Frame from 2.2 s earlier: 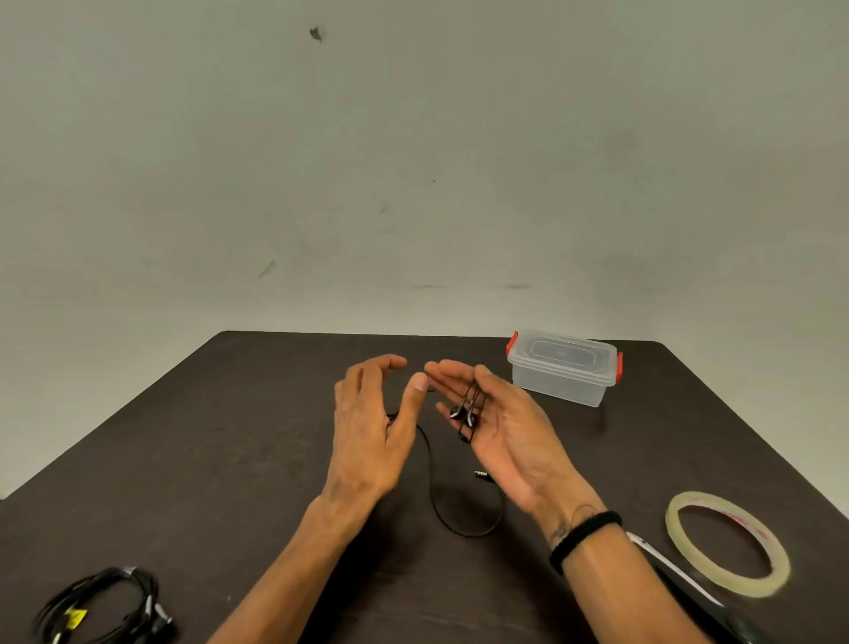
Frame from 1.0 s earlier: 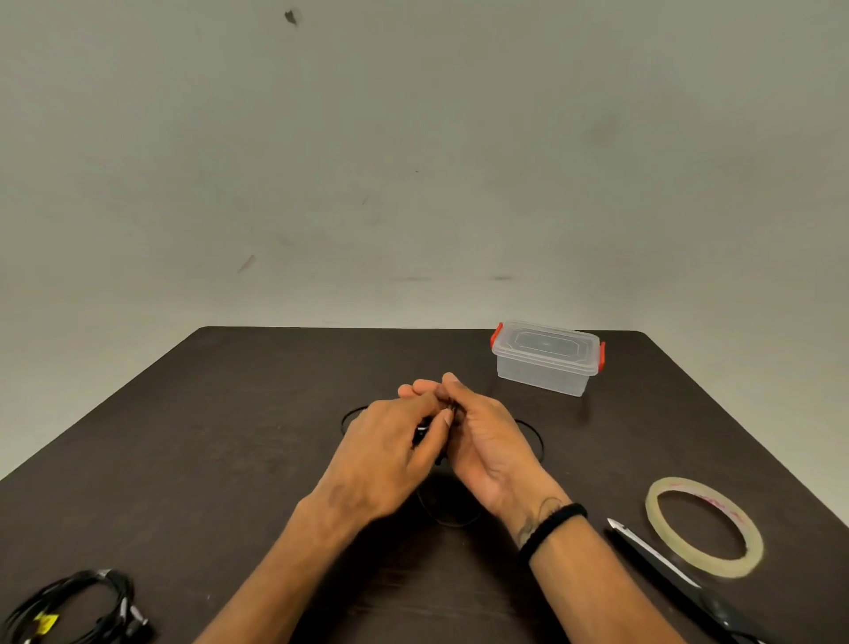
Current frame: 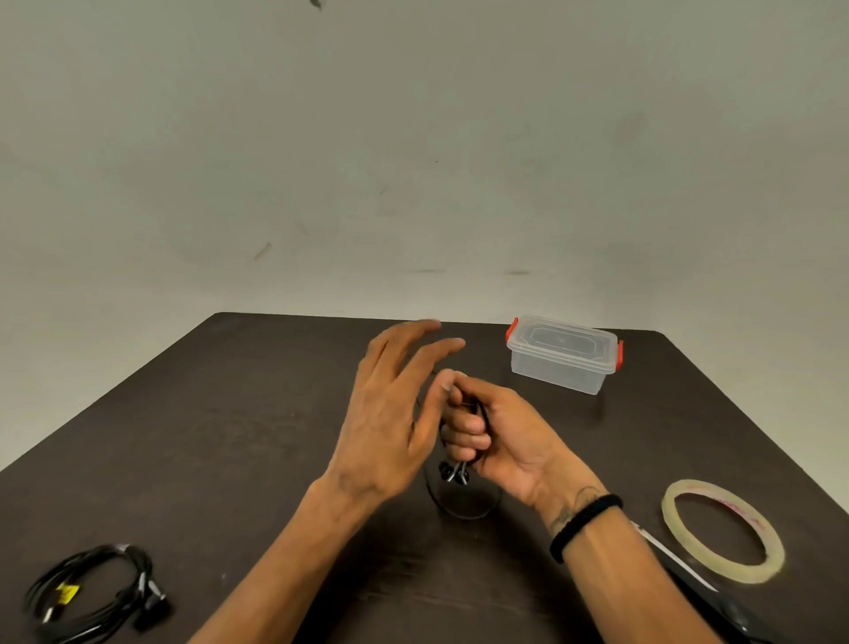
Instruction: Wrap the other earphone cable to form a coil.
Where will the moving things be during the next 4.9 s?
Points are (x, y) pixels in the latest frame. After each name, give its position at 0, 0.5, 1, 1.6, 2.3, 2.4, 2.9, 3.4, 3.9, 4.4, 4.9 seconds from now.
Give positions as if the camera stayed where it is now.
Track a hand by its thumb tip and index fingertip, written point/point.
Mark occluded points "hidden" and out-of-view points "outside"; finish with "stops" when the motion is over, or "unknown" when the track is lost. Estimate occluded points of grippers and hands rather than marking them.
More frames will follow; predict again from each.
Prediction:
black earphones with yellow tag: (459, 451) (431, 451) (484, 410) (452, 437) (441, 418) (456, 407) (478, 398) (423, 457) (452, 397) (503, 379) (429, 446)
left hand: (442, 374)/(455, 349) (438, 353)/(431, 397) (462, 408)/(450, 461) (454, 382)/(420, 413) (431, 413)/(447, 434) (449, 415)/(431, 450) (433, 364)/(398, 419) (408, 346)/(369, 401) (429, 415)/(434, 451) (448, 372)/(401, 420) (394, 337)/(360, 397)
right hand: (453, 372)/(455, 399) (442, 355)/(470, 412) (533, 322)/(536, 362) (479, 342)/(427, 434) (529, 309)/(469, 369) (563, 309)/(489, 355) (517, 327)/(458, 374) (437, 356)/(406, 458) (531, 314)/(441, 365) (583, 319)/(486, 341) (442, 352)/(400, 448)

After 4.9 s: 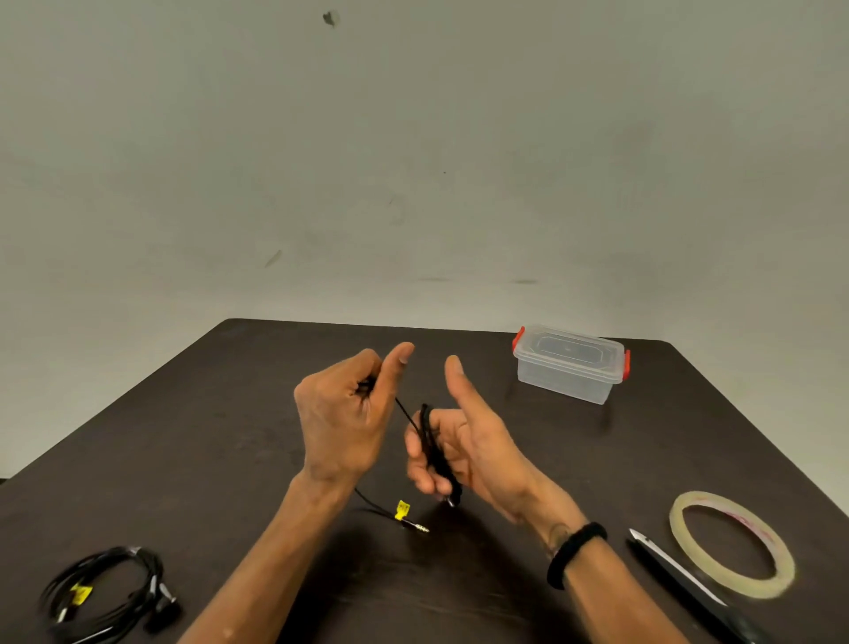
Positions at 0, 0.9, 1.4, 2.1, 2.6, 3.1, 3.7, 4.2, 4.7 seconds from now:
black earphones with yellow tag: (436, 454) (516, 382) (467, 430) (460, 451) (466, 446) (468, 448) (466, 442) (457, 445) (448, 423)
left hand: (403, 345)/(369, 405) (485, 427)/(439, 470) (447, 387)/(407, 424) (443, 399)/(455, 394) (458, 408)/(476, 400) (464, 412)/(478, 411) (454, 438)/(478, 427) (459, 405)/(456, 418) (427, 374)/(437, 399)
right hand: (450, 361)/(408, 455) (623, 331)/(515, 356) (482, 354)/(436, 434) (455, 392)/(499, 432) (471, 384)/(511, 423) (475, 381)/(518, 422) (462, 375)/(477, 425) (454, 378)/(456, 411) (452, 392)/(440, 393)

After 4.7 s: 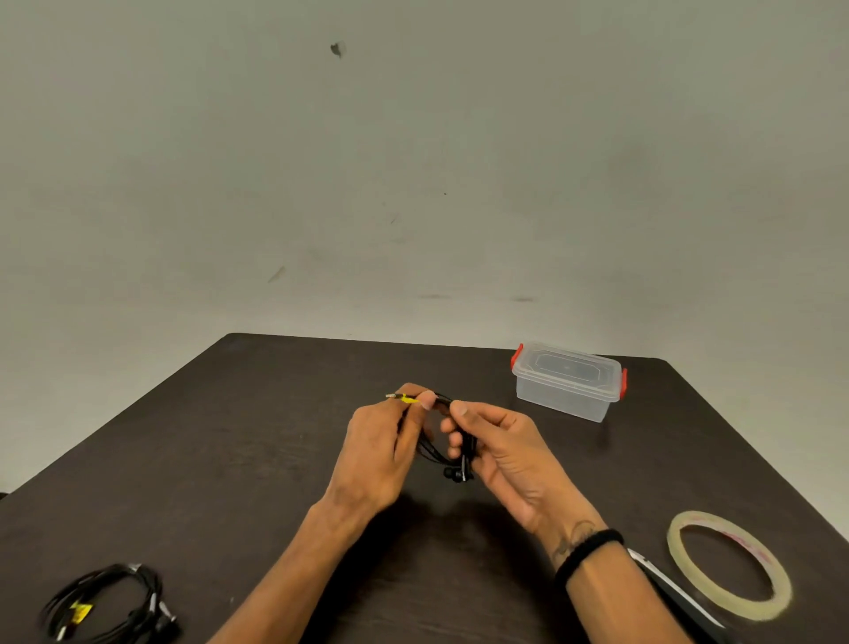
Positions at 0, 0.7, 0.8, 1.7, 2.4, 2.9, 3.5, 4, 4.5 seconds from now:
black earphones with yellow tag: (447, 441) (429, 452) (431, 448) (459, 426) (460, 430) (448, 429) (424, 464) (433, 448) (435, 449)
left hand: (427, 392)/(436, 417) (409, 375)/(429, 397) (411, 384)/(428, 397) (456, 416)/(472, 419) (444, 428)/(445, 387) (428, 394)/(429, 386) (418, 406)/(418, 403) (438, 409)/(442, 417) (428, 410)/(419, 414)
right hand: (451, 411)/(439, 411) (438, 422)/(428, 437) (439, 416)/(429, 431) (474, 393)/(465, 398) (477, 395)/(468, 402) (469, 401)/(459, 410) (439, 434)/(441, 421) (455, 427)/(451, 424) (449, 424)/(448, 425)

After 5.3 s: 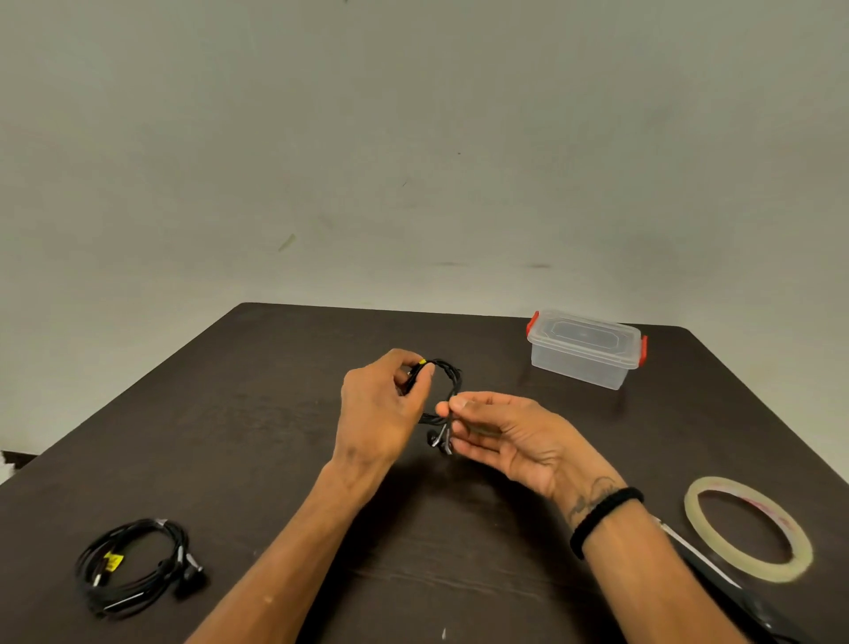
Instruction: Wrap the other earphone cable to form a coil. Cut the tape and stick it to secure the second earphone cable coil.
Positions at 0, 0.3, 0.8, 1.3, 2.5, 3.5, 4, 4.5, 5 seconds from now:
black earphones with yellow tag: (436, 397) (444, 443) (449, 437) (449, 439) (443, 442) stops
black scissors: (752, 608) (752, 608) (752, 608) (752, 608) outside outside (789, 497) (802, 488) outside
roll of clear tape: (748, 528) (748, 528) (748, 528) (748, 528) (748, 528) (748, 528) (741, 524) (765, 526) (757, 532)
left hand: (429, 363)/(422, 363) (440, 408)/(436, 408) (440, 402)/(434, 401) (435, 382)/(430, 407) (768, 580)/(692, 517) (702, 527)/(694, 529) (696, 521)/(688, 527) (657, 491)/(655, 500) (658, 492)/(662, 490)
right hand: (450, 410)/(448, 406) (454, 438)/(468, 455) (463, 447)/(467, 453) (507, 394)/(499, 388) outside (842, 547)/outside (765, 512)/(804, 497) (786, 515)/(825, 497) outside

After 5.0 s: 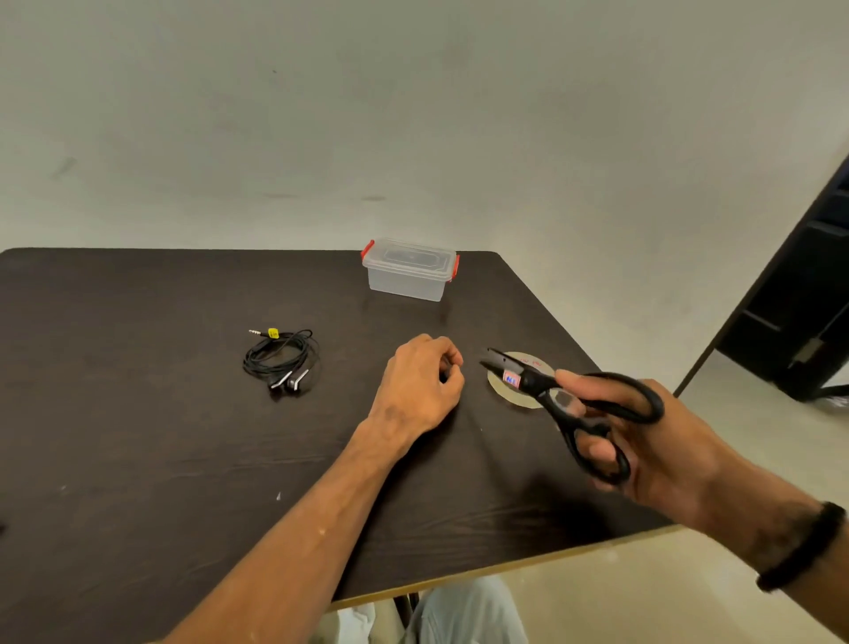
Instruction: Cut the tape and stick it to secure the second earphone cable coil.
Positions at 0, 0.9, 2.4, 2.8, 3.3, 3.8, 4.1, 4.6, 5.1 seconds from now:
black earphones with yellow tag: (279, 359) (279, 359) (279, 359) (279, 359) (279, 359) (281, 357) (275, 348) (232, 300) (187, 285)
black scissors: (550, 394) (516, 409) (498, 428) stops
small piece of clear tape: hidden hidden (438, 332) (333, 315) (314, 298) (323, 277) (321, 269) (316, 256) (298, 252)
left hand: (454, 364)/(458, 363) (451, 368)/(453, 369) (430, 340)/(435, 337) (334, 314)/(326, 306) (264, 311)/(260, 297) (286, 337)/(282, 332) (280, 323)/(277, 319) (249, 265)/(263, 269) (216, 242)/(237, 253)
right hand: (558, 383)/(575, 431) (515, 392)/(539, 425) (489, 367)/(490, 355) (336, 316)/(353, 297) (318, 302)/(335, 289) (334, 275)/(324, 300) (333, 269)/(298, 311) (324, 263)/(269, 324) (312, 262)/(235, 341)

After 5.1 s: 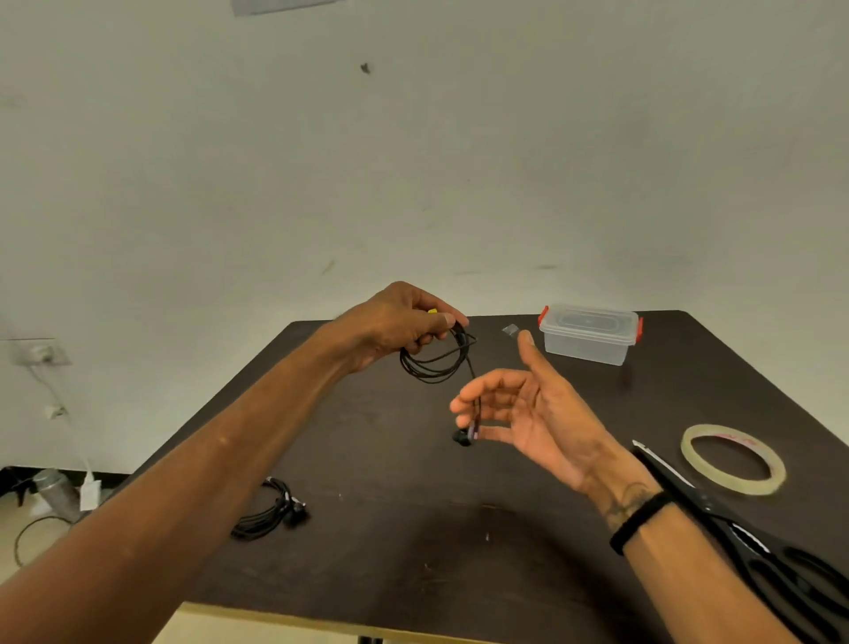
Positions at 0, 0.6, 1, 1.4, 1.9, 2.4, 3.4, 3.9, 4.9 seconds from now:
black earphones with yellow tag: (439, 356) (447, 365) (450, 370) (463, 373) (446, 391) (439, 408) (441, 398) (455, 399) (452, 409)
small piece of clear tape: (511, 329) (529, 334) (536, 317) (517, 340) (534, 328) (529, 338) (503, 352) (505, 359) (500, 383)
left hand: (447, 322)/(460, 329) (462, 319)/(461, 323) (456, 322)/(458, 326) (457, 325)/(460, 329) (457, 338)/(458, 342) (447, 364)/(447, 368) (430, 359)/(429, 343) (444, 367)/(444, 343) (449, 373)/(449, 354)
right hand: (522, 337)/(462, 398) (545, 334)/(486, 385) (538, 326)/(485, 331) (529, 354)/(509, 336) (531, 336)/(484, 356) (528, 350)/(488, 375) (511, 358)/(480, 380) (516, 361)/(483, 368) (513, 377)/(499, 384)

